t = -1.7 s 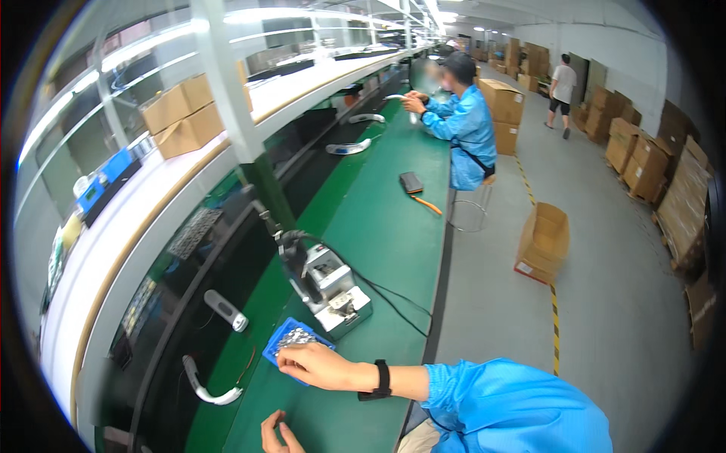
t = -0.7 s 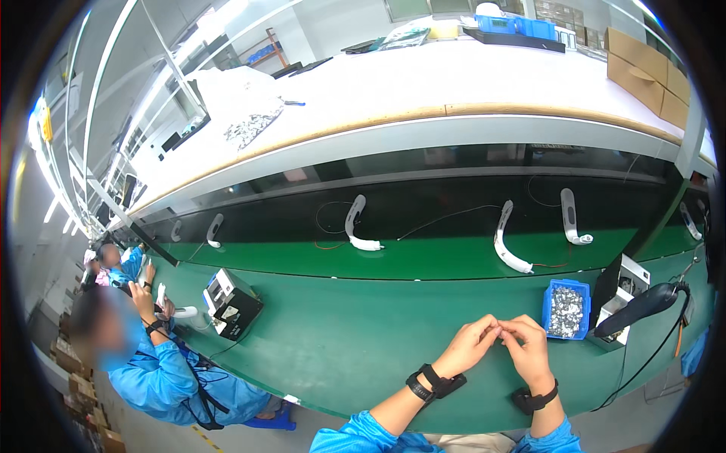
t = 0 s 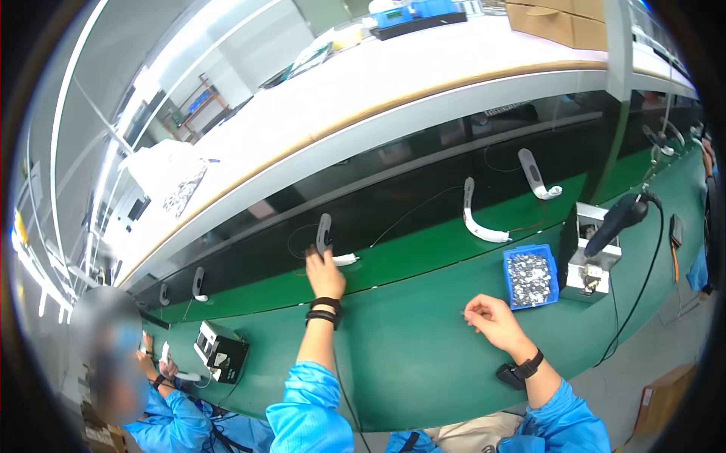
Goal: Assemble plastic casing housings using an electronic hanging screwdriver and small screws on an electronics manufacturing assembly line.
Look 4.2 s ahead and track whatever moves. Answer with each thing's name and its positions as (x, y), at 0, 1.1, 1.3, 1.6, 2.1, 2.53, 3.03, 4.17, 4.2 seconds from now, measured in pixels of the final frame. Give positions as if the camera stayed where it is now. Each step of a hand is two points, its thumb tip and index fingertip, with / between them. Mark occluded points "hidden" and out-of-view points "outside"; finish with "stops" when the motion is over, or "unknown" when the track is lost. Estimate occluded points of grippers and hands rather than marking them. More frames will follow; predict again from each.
white curved plastic casing: (329, 249) (481, 287) (482, 288) (492, 286) (490, 285) (486, 282) (493, 276) (519, 280) (519, 279)
black hanging electric screwdriver: (614, 223) (614, 223) (614, 223) (614, 223) (614, 223) (627, 251) (626, 252) (592, 265) (591, 266)
left hand: (343, 267)/(340, 251) (473, 329)/(461, 298) (477, 331)/(464, 299) (478, 333)/(475, 304) (475, 324)/(471, 307) (457, 310)/(454, 293) (461, 304)/(458, 285) (502, 314)/(503, 300) (501, 314)/(503, 299)
right hand: (471, 314)/(471, 313) (488, 328)/(493, 328) (487, 331)/(492, 331) (489, 334)/(495, 332) (596, 278)/(614, 262) (611, 242)/(611, 241) (614, 242)/(613, 247) (653, 265)/(554, 268) (651, 266)/(551, 269)

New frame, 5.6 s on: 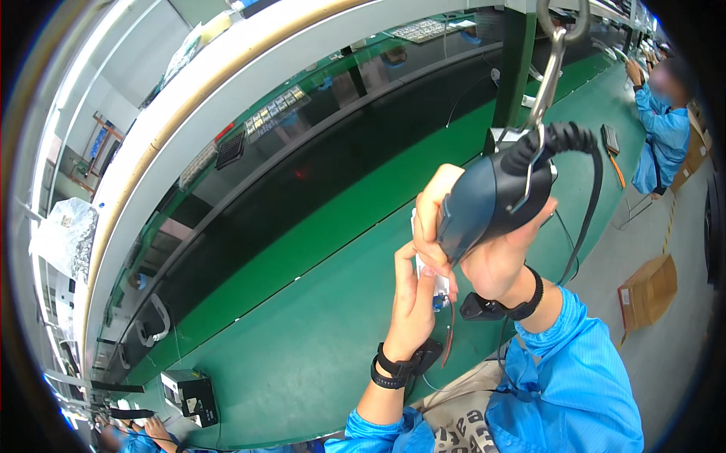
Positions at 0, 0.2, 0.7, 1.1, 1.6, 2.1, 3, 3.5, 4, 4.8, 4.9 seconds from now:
white curved plastic casing: (429, 263) (440, 257) (426, 253) (428, 253) (440, 251) (439, 252) (440, 250) (427, 248) (426, 250) (421, 252) (420, 252)
black hanging electric screwdriver: (490, 204) (505, 201) (583, 166) (562, 172) (606, 214) (574, 246) (576, 240) (581, 220) (572, 222) (571, 230) (570, 230)
left hand: (431, 265)/(428, 242) (444, 264)/(445, 244) (427, 271)/(420, 250) (433, 272)/(420, 253) (450, 276)/(438, 255) (451, 282)/(442, 256) (450, 281)/(444, 259) (442, 279)/(439, 264) (447, 282)/(447, 276) (438, 282)/(441, 281) (438, 281)/(442, 280)
right hand: (581, 202)/(428, 220) (590, 208)/(450, 223) (626, 173)/(567, 159) (597, 170)/(548, 170) (665, 211)/(591, 209) (646, 264)/(529, 248) (647, 259)/(536, 239) (648, 225)/(554, 215) (642, 220)/(549, 217) (637, 241)/(544, 225) (636, 242)/(544, 225)

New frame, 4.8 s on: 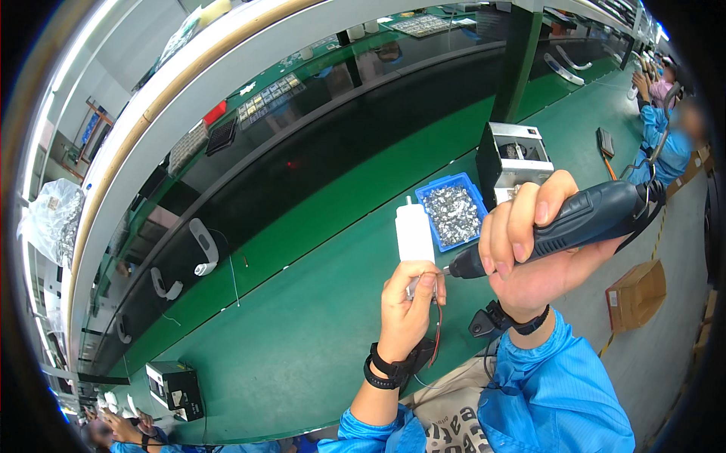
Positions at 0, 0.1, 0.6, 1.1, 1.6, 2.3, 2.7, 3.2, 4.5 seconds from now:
white curved plastic casing: (415, 241) (413, 241) (420, 244) (426, 243) (433, 228) (644, 303) (412, 195) (368, 151) (368, 151)
black hanging electric screwdriver: (567, 224) (566, 225) (571, 218) (560, 227) (569, 230) (659, 208) (556, 162) (548, 109) (548, 109)
white curved plastic casing: (160, 290) (160, 290) (160, 290) (160, 290) (160, 290) (160, 290) (160, 290) (160, 290) (286, 255)
left hand: (432, 273)/(435, 272) (432, 272)/(436, 271) (450, 281)/(438, 254) (448, 284)/(437, 246) (456, 280)/(439, 244) (438, 276)/(423, 246) (349, 224)/(347, 204) (347, 246)/(348, 230) (286, 262)/(279, 231)
right hand: (637, 234)/(547, 214) (636, 235)/(548, 213) (638, 217)/(553, 208) (634, 239)/(540, 217) (613, 268)/(491, 239) (610, 233)/(489, 229) (510, 213)/(533, 186) (459, 220)/(452, 210) (431, 238)/(425, 232)

